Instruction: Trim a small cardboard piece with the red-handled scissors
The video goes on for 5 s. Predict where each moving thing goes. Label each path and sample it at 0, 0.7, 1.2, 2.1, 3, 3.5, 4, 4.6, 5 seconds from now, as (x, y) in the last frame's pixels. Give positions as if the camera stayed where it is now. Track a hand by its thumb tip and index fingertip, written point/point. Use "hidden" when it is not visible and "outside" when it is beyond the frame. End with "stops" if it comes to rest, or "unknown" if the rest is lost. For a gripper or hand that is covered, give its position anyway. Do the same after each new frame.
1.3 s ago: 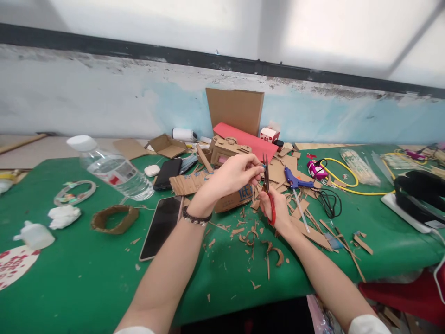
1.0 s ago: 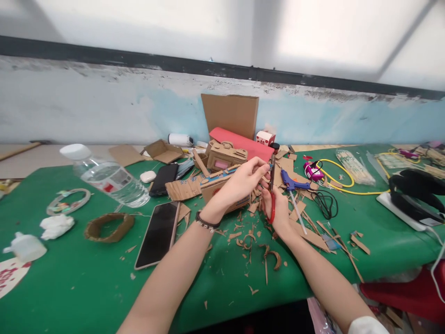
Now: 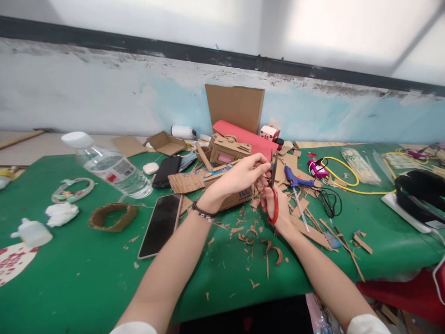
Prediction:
small thin cardboard ring: (268, 173) (261, 174) (267, 173) (257, 173) (256, 175) (267, 171) (256, 174) (265, 172) (257, 177)
left hand: (273, 164)/(269, 171) (266, 169)/(261, 173) (273, 164)/(268, 170) (266, 168)/(257, 175) (261, 170)/(255, 176) (273, 162)/(268, 168) (260, 168)/(255, 175) (271, 166)/(266, 170) (263, 172)/(258, 178)

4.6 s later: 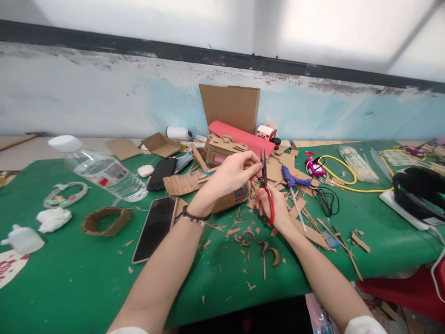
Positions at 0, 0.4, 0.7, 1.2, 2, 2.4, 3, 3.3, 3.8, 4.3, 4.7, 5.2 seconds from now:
red-handled scissors: (266, 188) (264, 189) (262, 190) (284, 181) (288, 184) (281, 182) (275, 185) (274, 186) (256, 198) (252, 201) stops
small thin cardboard ring: (260, 173) (251, 178) (250, 174) (266, 186) (261, 193) (259, 189) (257, 190) (257, 190) (249, 189) (244, 187) stops
left hand: (265, 166)/(261, 171) (257, 173)/(253, 179) (254, 168)/(251, 173) (269, 186)/(263, 188) (259, 197)/(260, 190) (257, 193)/(260, 184) (259, 191)/(258, 187) (258, 190)/(260, 184) (250, 185)/(246, 183) (247, 183)/(243, 183) stops

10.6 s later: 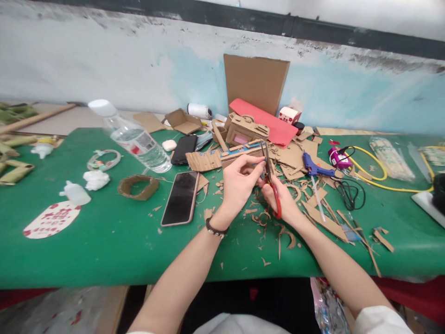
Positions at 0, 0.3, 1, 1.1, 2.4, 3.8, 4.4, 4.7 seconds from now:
red-handled scissors: hidden (271, 183) (272, 186) (273, 188) (296, 171) (300, 168) stops
small thin cardboard ring: (264, 167) (265, 167) (261, 168) (261, 168) (277, 176) (280, 174) (205, 184) (214, 182)
left hand: (268, 163)/(264, 162) (267, 163)/(262, 162) (263, 164)/(260, 172) (261, 165)/(259, 174) (280, 174)/(274, 180) (282, 173)/(281, 170) (206, 181)/(210, 178) (214, 182)/(218, 180)

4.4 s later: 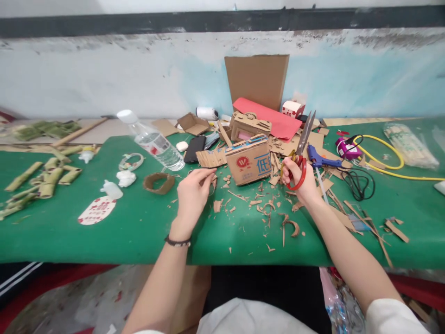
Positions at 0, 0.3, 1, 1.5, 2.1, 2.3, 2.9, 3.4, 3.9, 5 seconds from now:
red-handled scissors: (298, 158) (300, 158) (316, 153) (310, 153) (293, 161) (291, 161) (292, 159) (271, 178) (274, 178) (274, 177)
small curved cardboard piece: hidden hidden hidden hidden (277, 164) (279, 163) (274, 159) (262, 153) (266, 154) (263, 157)
left hand: (213, 175)/(217, 172) (221, 176)/(225, 175) (260, 190)/(262, 185) (274, 185)/(275, 184) (273, 179)/(276, 168) (276, 177)/(279, 166) (271, 150)/(265, 154) (266, 151)/(257, 156) (269, 154)/(261, 156) (268, 155)/(258, 169)
right hand: (285, 157)/(285, 163) (286, 157)/(287, 163) (302, 150)/(302, 155) (297, 151)/(299, 159) (281, 161)/(283, 167) (279, 162)/(283, 164) (283, 164)/(279, 164) (263, 182)/(258, 178) (263, 179)/(263, 183) (263, 179)/(263, 179)

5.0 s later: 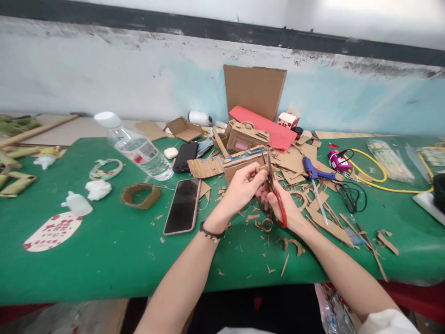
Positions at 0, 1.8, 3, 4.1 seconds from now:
small curved cardboard piece: (266, 172) (279, 181) (265, 174) (266, 173)
left hand: (271, 170)/(260, 183) (282, 182)/(277, 187) (268, 169)/(260, 176) (271, 171)/(264, 181)

